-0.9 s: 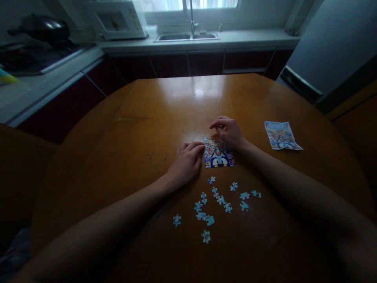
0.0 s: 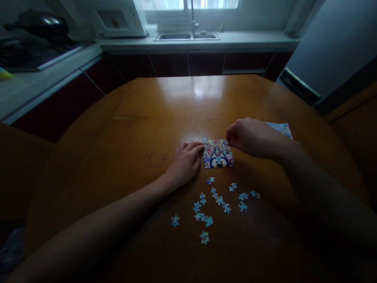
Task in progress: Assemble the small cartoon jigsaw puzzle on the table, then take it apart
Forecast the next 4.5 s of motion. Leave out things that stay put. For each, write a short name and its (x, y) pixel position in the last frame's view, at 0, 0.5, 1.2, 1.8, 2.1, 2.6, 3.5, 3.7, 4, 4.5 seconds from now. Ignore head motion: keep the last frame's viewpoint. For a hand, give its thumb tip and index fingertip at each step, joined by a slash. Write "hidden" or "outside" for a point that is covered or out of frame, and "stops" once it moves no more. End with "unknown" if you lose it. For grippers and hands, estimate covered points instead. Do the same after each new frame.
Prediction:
right hand: (232, 143)/(230, 145) (233, 145)/(230, 149) (233, 148)/(230, 154) (233, 148)/(231, 153) stops

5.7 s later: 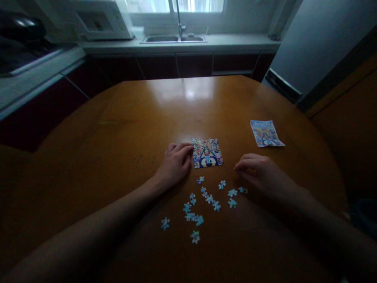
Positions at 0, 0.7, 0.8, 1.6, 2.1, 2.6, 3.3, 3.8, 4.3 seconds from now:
right hand: (240, 171)/(237, 175) (236, 166)/(233, 168) (235, 166)/(233, 168) (233, 167)/(230, 169) (214, 186)/(210, 188) (193, 203)/(195, 204) (200, 198)/(196, 199) (200, 196)/(199, 197) (197, 199)/(198, 205)

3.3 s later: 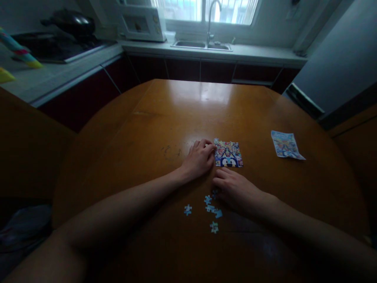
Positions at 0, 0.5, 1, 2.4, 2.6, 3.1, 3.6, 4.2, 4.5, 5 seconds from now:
small light-blue jigsaw piece: (214, 194) (214, 195) hidden (219, 139) stops
right hand: (217, 192)/(214, 193) (218, 191)/(217, 192) (216, 193)/(217, 199) (223, 139)/(219, 139) (223, 140)/(219, 141) (226, 140)/(219, 142) (227, 139)/(221, 142) (224, 140)/(220, 143) (225, 138)/(219, 141) (227, 137)/(221, 141)

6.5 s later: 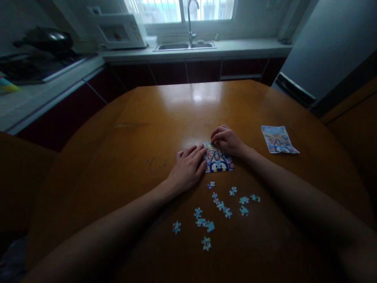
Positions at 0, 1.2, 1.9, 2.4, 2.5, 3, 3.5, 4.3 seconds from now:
right hand: (218, 141)/(211, 146) (218, 137)/(213, 142) (221, 135)/(214, 140) (225, 132)/(216, 133) (225, 132)/(217, 133) (225, 132)/(217, 132) (229, 126)/(220, 127) (244, 185)/(237, 189)

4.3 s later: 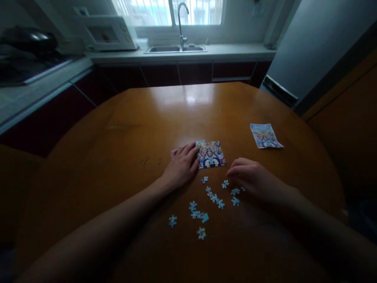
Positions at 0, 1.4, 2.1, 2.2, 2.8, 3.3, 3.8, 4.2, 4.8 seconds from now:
small light-blue jigsaw piece: (193, 206) (193, 206) (193, 206) (193, 206) (197, 186) (207, 152) (211, 136) (210, 133) (205, 141)
right hand: (234, 178)/(228, 181) (197, 213)/(190, 207) (199, 206)/(192, 207) (198, 204)/(193, 210) (203, 186)/(198, 189) (207, 153)/(205, 149) (212, 136)/(209, 133) (209, 133)/(210, 133) (208, 138)/(204, 141)

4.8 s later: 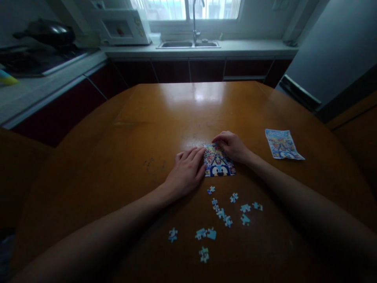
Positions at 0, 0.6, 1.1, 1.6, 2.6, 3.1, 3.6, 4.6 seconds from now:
left hand: (205, 165)/(207, 150) (205, 165)/(208, 150) (205, 165)/(208, 151) (205, 166)/(208, 152) (205, 165)/(208, 153) (205, 165)/(209, 154) (206, 165)/(209, 154) (215, 208)/(223, 206)
right hand: (217, 142)/(213, 145) (217, 142)/(212, 145) (216, 142)/(213, 142) (221, 142)/(216, 148) (225, 141)/(216, 142) (223, 142)/(215, 145) (223, 143)/(216, 149) (226, 141)/(219, 144)

